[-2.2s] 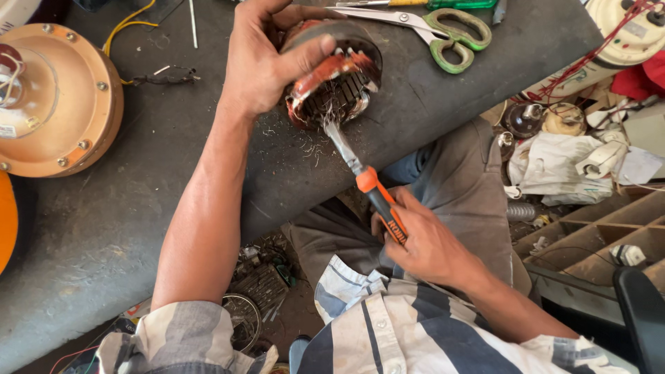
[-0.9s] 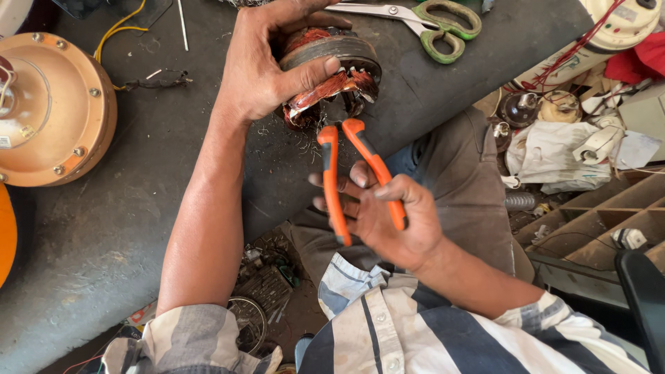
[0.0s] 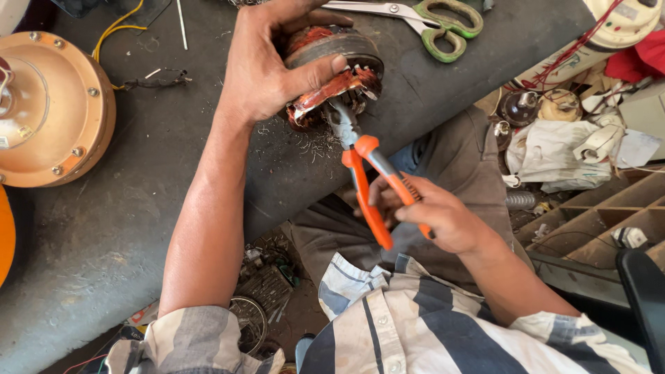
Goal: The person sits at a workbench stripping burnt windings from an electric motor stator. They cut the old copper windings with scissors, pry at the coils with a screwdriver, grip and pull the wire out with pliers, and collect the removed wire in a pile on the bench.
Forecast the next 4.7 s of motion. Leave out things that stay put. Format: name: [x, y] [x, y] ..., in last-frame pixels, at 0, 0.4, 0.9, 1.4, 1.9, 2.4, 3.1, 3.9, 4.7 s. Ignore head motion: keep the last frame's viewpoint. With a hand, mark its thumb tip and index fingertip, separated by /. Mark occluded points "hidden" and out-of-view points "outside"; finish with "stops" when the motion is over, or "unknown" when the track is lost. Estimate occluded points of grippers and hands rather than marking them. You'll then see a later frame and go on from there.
motor stator with copper windings: [332, 76] [331, 76] [315, 64] [323, 74] [326, 76] [323, 73] [325, 76] [300, 79] [290, 87]
orange-handled pliers: [368, 166] [364, 164] [366, 168] [378, 191] [358, 176] [357, 199] [398, 211] [396, 65] [396, 65]
tangled bunch of winding wire: hidden hidden [322, 104] [328, 116] [328, 116] [307, 145] [305, 150] [305, 150] [334, 138]
left hand: [341, 65]/[333, 6] [342, 63]/[334, 17] [303, 18]/outside [320, 51]/[312, 17] [333, 70]/[327, 21] [323, 52]/[314, 13] [330, 66]/[330, 22] [309, 69]/[295, 26] [302, 79]/[304, 16]
right hand: [400, 214]/[372, 195] [399, 203]/[377, 192] [391, 222]/[381, 180] [436, 232]/[402, 216] [411, 216]/[393, 211] [389, 248]/[374, 234] [450, 251]/[423, 232] [350, 151]/[346, 111] [334, 146]/[338, 131]

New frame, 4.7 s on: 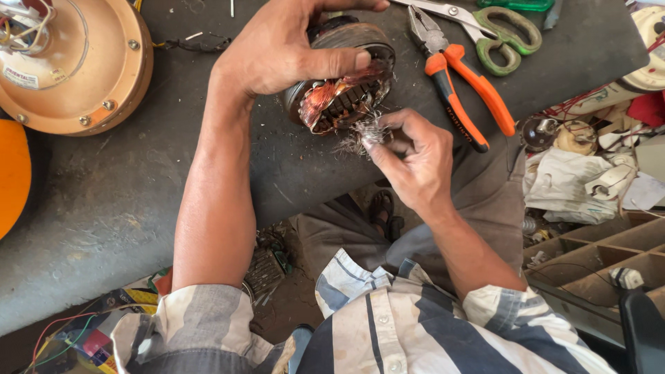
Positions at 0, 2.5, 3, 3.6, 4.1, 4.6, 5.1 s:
motor stator with copper windings: [340, 75] hidden [338, 63] [336, 61] [336, 58] [341, 62] [346, 72]
orange-handled pliers: [450, 71] [450, 71] [450, 71] [451, 70] [450, 69] [484, 123] [399, 133]
tangled bunch of winding wire: [368, 134] [377, 158] [380, 154] [388, 154] stops
right hand: [368, 142]/[375, 128] [373, 165]/[382, 152] [389, 173]/[392, 139] [463, 115]/[485, 78] [458, 114]/[473, 101] [498, 198]/[488, 165] [466, 177]/[441, 165]

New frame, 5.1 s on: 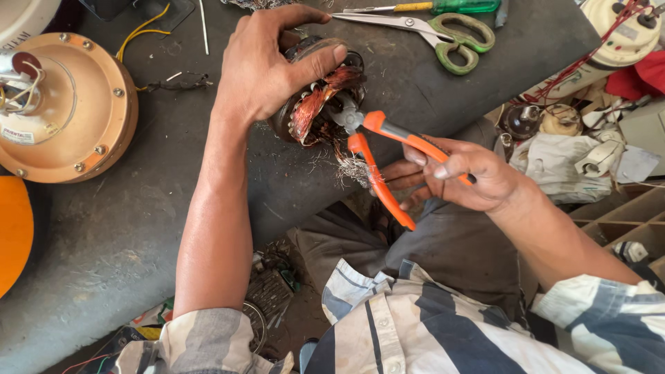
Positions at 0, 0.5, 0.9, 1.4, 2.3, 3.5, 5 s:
orange-handled pliers: [375, 139] [369, 138] [365, 141] [370, 145] [372, 135] [379, 146] [382, 152]
left hand: [342, 57]/[319, 17] [330, 50]/[312, 14] [327, 49]/[310, 6] [335, 58]/[307, 15] [315, 48]/[304, 8] [333, 57]/[318, 5] [331, 67]/outside
right hand: [443, 172]/[420, 165] [425, 172]/[405, 169] [407, 188]/[381, 163] [407, 206]/[393, 158] [429, 168]/[404, 160] [418, 204]/[403, 158] [426, 202]/[403, 182]

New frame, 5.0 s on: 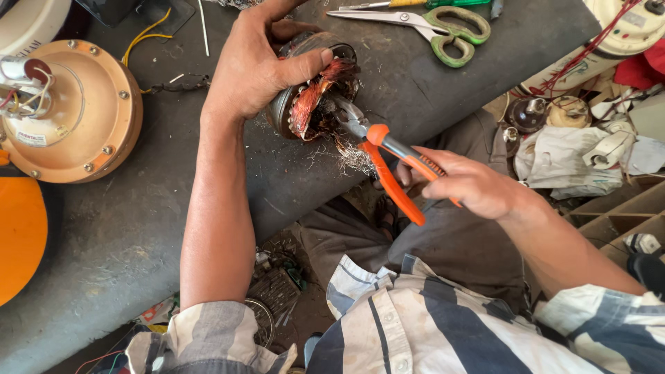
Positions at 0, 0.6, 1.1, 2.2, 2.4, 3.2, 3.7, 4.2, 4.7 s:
orange-handled pliers: [380, 146] [378, 152] [373, 164] [448, 95] [423, 38] [370, 43] stops
tangled bunch of winding wire: [356, 159] [356, 159] [356, 159] [356, 159] [356, 159] [334, 161] [327, 165] [345, 170] [348, 157]
left hand: [327, 63]/outside [321, 63]/outside [312, 58]/[304, 0] [306, 54]/[296, 13] [311, 57]/[298, 12] [309, 63]/[309, 31] [314, 70]/[317, 31] [316, 78]/[317, 38] [311, 61]/[302, 28]
right hand: [425, 195]/[402, 176] [416, 208]/[399, 187] [397, 223]/[396, 188] [482, 159]/[454, 130] [440, 70]/[441, 31] [345, 150]/[338, 130] [320, 174]/[322, 142] [331, 173]/[345, 160] [338, 162]/[356, 145]

